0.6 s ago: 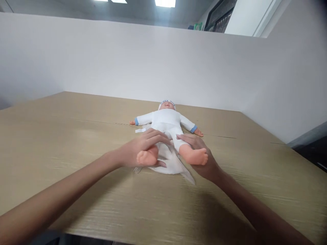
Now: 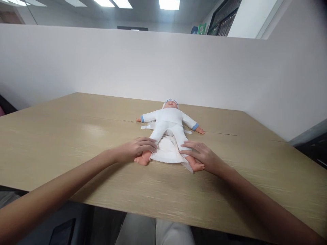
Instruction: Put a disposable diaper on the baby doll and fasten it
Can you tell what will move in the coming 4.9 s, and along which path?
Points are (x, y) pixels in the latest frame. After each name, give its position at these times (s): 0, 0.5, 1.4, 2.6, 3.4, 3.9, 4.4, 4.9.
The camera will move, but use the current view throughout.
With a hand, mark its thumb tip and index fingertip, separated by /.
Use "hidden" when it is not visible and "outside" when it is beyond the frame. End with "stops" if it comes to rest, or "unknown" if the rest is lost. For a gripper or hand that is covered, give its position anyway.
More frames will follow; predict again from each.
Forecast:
white disposable diaper: (168, 148) (168, 148) (171, 124) (169, 136) (169, 142) (169, 142) (169, 142) (170, 135)
left hand: (145, 156)/(159, 154) (157, 166)/(160, 151) (166, 110)/(162, 115) (163, 115)/(158, 120) (186, 135)/(184, 130) (185, 138)/(183, 129) (186, 136)/(183, 128) (160, 122)/(159, 121)
right hand: (193, 155)/(180, 153) (187, 160)/(180, 148) unknown

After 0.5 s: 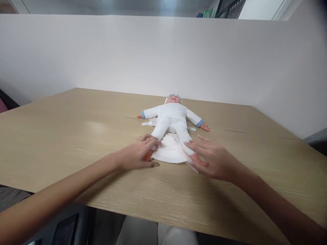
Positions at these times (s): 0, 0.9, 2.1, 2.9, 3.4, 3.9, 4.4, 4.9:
white disposable diaper: (170, 148) (174, 121) (171, 133) (171, 140) (171, 140) (171, 140) (172, 133) (168, 134)
left hand: (158, 166)/(161, 150) (168, 105)/(164, 111) (164, 110)/(160, 116) (190, 133)/(187, 127) (189, 136)/(187, 126) (189, 134)/(187, 125) (162, 119)/(160, 117) (147, 136)/(139, 136)

